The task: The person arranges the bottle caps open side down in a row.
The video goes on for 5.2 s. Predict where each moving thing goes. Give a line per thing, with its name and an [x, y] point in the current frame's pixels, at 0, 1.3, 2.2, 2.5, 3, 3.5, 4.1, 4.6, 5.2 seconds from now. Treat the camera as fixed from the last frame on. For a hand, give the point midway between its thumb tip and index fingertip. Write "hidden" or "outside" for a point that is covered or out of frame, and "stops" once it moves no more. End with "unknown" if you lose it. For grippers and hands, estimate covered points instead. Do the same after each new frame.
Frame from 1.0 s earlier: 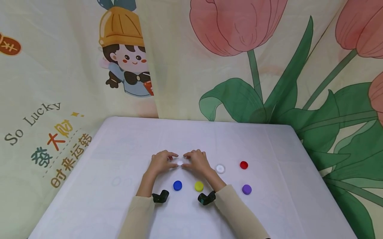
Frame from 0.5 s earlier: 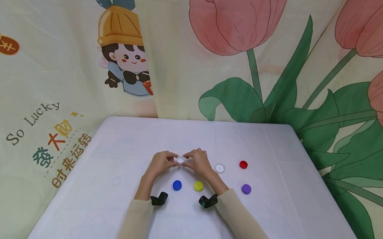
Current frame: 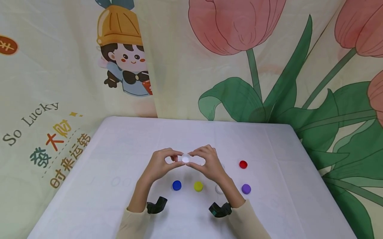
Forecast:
small plain white bottle cap: [186, 159] [197, 167] [201, 164] [202, 167] [204, 166] [202, 166] [189, 155] [181, 160] [180, 163]
left hand: [175, 159] [184, 166] [188, 165] [190, 166] [190, 166] [190, 166] [178, 156] [170, 160] [170, 161]
right hand: [178, 159] [189, 167] [194, 166] [194, 165] [195, 165] [194, 165] [182, 155] [173, 159] [174, 162]

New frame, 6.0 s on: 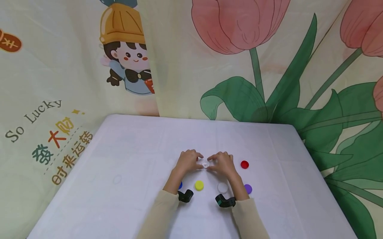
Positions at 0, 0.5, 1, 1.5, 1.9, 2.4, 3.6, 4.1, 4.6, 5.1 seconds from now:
white bottle cap with printed code: [205, 165] [205, 164] [207, 159] [208, 164] [208, 164] [208, 163] [210, 165] [210, 163] [204, 153] [200, 161]
right hand: [197, 163] [197, 164] [199, 159] [201, 163] [201, 163] [201, 163] [201, 162] [201, 161] [195, 153] [191, 160]

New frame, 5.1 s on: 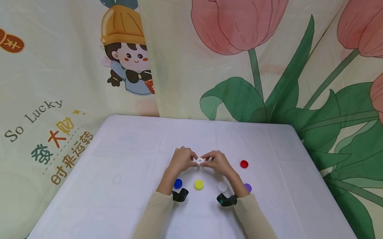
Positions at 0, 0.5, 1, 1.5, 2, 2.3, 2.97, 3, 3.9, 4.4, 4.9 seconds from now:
wide plain white bottle cap: hidden hidden hidden [221, 167] [219, 166] [219, 161] [220, 159] [220, 159] [218, 161] [218, 162] [216, 159]
left hand: [189, 161] [189, 164] [190, 159] [208, 162] [208, 163] [209, 159] [208, 159] [208, 159] [204, 161] stops
right hand: [190, 160] [191, 164] [197, 163] [209, 164] [211, 165] [211, 160] [212, 159] [211, 159] [210, 161] stops

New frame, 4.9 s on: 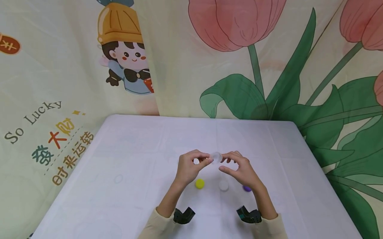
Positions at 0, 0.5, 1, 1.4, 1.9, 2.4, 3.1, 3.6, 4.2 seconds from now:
wide plain white bottle cap: [216, 158] [218, 163] [218, 161] [218, 161] [223, 152] [222, 161] [222, 164] hidden hidden
left hand: [202, 158] [204, 162] [204, 162] [205, 161] [210, 153] [209, 161] [210, 164] [227, 158] [230, 162]
right hand: [209, 162] [209, 162] [210, 161] [210, 160] [215, 152] [213, 161] [215, 163] [232, 158] [231, 163]

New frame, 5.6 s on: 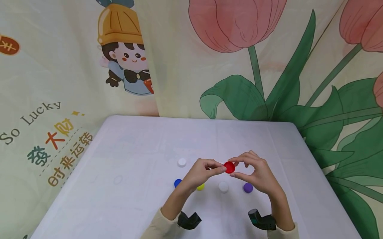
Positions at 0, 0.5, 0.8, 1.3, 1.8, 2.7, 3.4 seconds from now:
red bottle cap: [229, 167] [228, 166] [224, 161] [230, 167] [232, 166] [242, 153] [242, 168]
left hand: [215, 167] [215, 166] [212, 162] [215, 165] [217, 166] [229, 153] [229, 167]
right hand: [220, 167] [219, 165] [220, 162] [220, 165] [222, 165] [233, 154] [233, 168]

